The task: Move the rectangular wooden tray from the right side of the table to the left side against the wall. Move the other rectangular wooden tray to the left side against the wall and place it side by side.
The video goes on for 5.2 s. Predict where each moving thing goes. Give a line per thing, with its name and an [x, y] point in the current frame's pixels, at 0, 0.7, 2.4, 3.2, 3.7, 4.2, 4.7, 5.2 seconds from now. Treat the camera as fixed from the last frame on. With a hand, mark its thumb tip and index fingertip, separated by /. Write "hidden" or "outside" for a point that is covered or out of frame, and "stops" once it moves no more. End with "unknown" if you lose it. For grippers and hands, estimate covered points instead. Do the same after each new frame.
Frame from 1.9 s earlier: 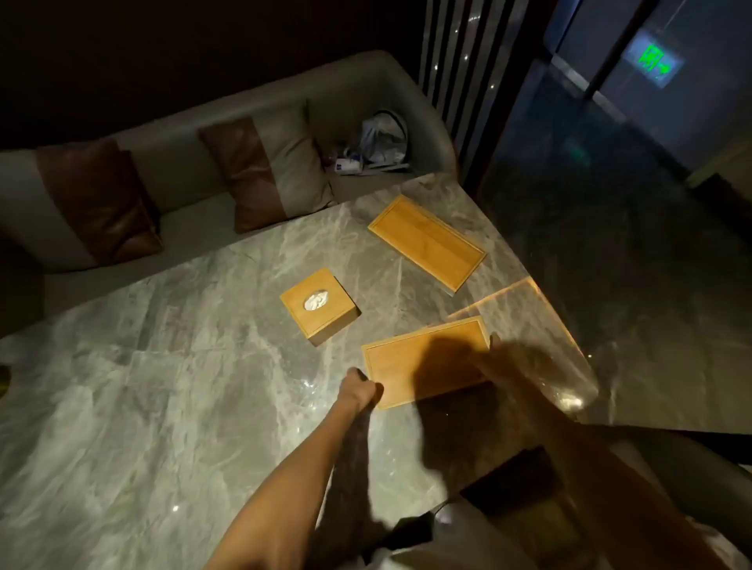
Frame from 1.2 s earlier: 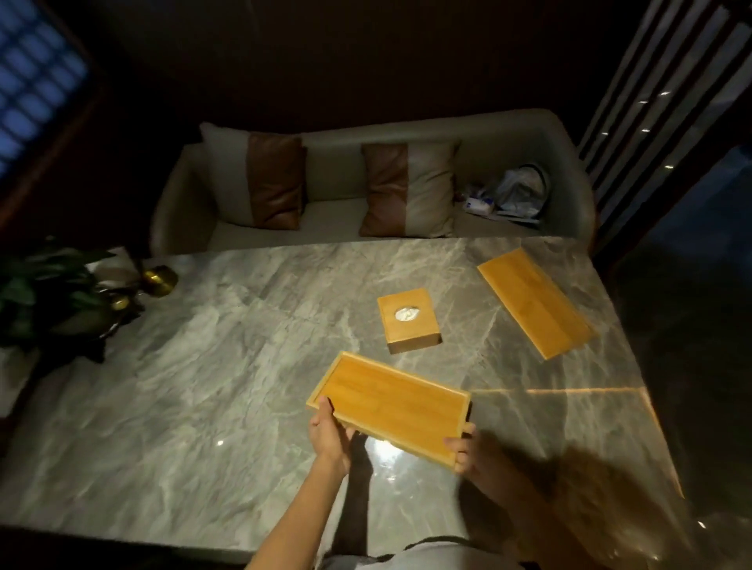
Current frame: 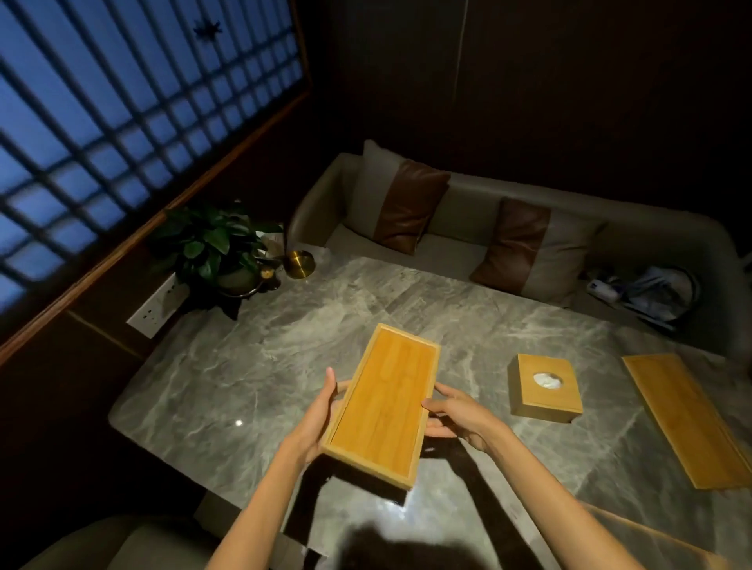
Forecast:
rectangular wooden tray: [387, 401] [218, 364] [187, 339] stops
rectangular wooden tray: [689, 418] [689, 418] [689, 418] [689, 418] [689, 418] [689, 418] [686, 418] [673, 443]
left hand: [333, 369]/[366, 387] [166, 395]/[169, 405] [162, 390]/[156, 368] [264, 365]/[273, 354] [387, 432]/[399, 406] [590, 447]/[578, 431] [699, 450]/[681, 449] [653, 436]/[646, 412]
right hand: [421, 404]/[415, 383] [228, 366]/[242, 342] [197, 359]/[211, 329] [295, 382]/[313, 366] [419, 472]/[455, 448] [654, 519]/[648, 511] [741, 454]/outside [684, 491]/[679, 488]

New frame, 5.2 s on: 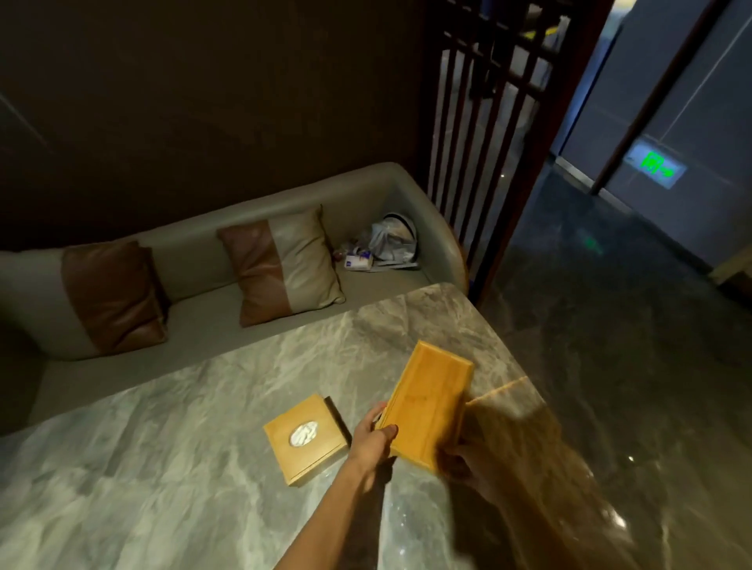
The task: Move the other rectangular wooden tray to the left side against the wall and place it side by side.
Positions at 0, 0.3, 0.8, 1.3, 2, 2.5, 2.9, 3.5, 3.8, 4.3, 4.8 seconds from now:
rectangular wooden tray: [425, 404] [338, 429] outside outside outside outside outside outside outside stops
left hand: [395, 431]/[386, 404] [274, 461]/[289, 448] outside outside outside outside outside outside outside outside outside
right hand: [443, 455]/[442, 449] [328, 490]/[327, 482] outside/[104, 533] outside outside outside outside outside outside outside outside

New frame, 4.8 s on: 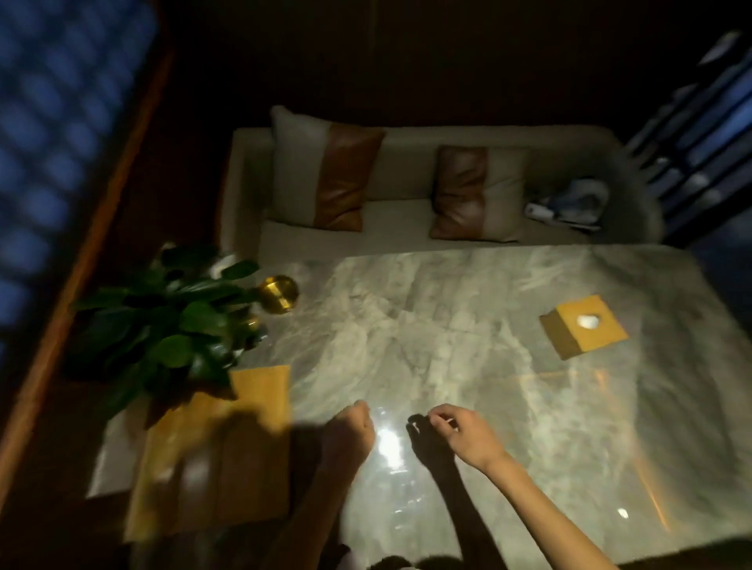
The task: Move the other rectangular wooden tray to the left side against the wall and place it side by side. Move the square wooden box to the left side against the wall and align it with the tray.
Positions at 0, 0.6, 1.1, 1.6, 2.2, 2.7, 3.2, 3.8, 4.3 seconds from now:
square wooden tissue box: [586, 326] [586, 326] [579, 334] [475, 387] outside outside outside outside outside
left hand: [358, 418]/[363, 426] [581, 336]/[564, 341] [570, 336]/[555, 335] [487, 391]/[448, 394] outside outside outside outside outside
right hand: [430, 421]/[426, 423] [624, 336]/[617, 330] unknown

